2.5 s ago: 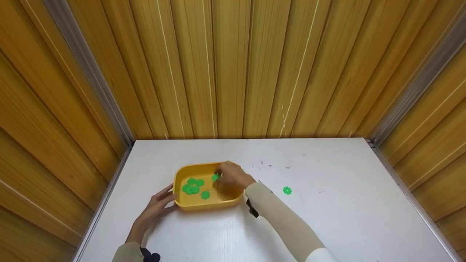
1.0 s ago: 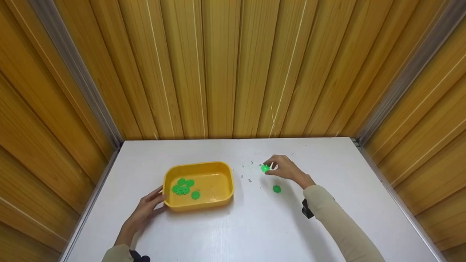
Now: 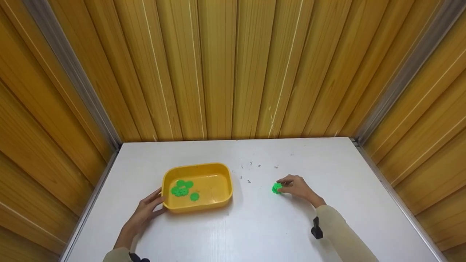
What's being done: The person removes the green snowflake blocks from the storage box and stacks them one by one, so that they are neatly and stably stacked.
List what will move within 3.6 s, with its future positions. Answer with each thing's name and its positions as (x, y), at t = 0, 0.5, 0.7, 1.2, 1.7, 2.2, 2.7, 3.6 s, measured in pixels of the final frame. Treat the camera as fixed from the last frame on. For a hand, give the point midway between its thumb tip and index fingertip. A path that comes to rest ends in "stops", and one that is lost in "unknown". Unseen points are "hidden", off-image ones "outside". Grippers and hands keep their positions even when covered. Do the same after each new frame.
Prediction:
right hand: (282, 189) (279, 191) (280, 191) (279, 191) (279, 192) (280, 192) (281, 192) (261, 169)

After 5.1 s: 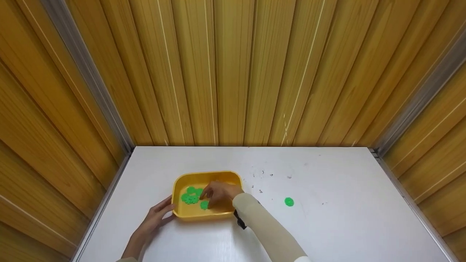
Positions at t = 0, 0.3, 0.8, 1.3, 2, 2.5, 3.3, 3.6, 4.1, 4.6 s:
green snowflake block: (205, 205) (205, 206) (206, 202) (209, 198) (217, 191) (228, 189) (256, 192) (269, 194) (287, 196) (290, 200)
right hand: (208, 206) (207, 207) (209, 206) (211, 203) (220, 195) (231, 193) (259, 196) (272, 198) (290, 200) (294, 203)

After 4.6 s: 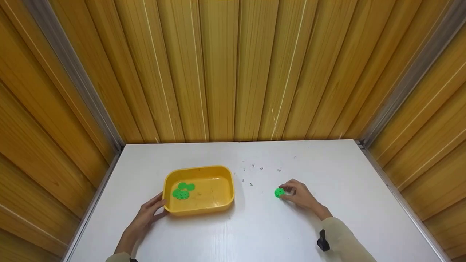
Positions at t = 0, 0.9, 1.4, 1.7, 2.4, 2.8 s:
right hand: (283, 195) (282, 196) (282, 196) (282, 196) (279, 185) (263, 179)

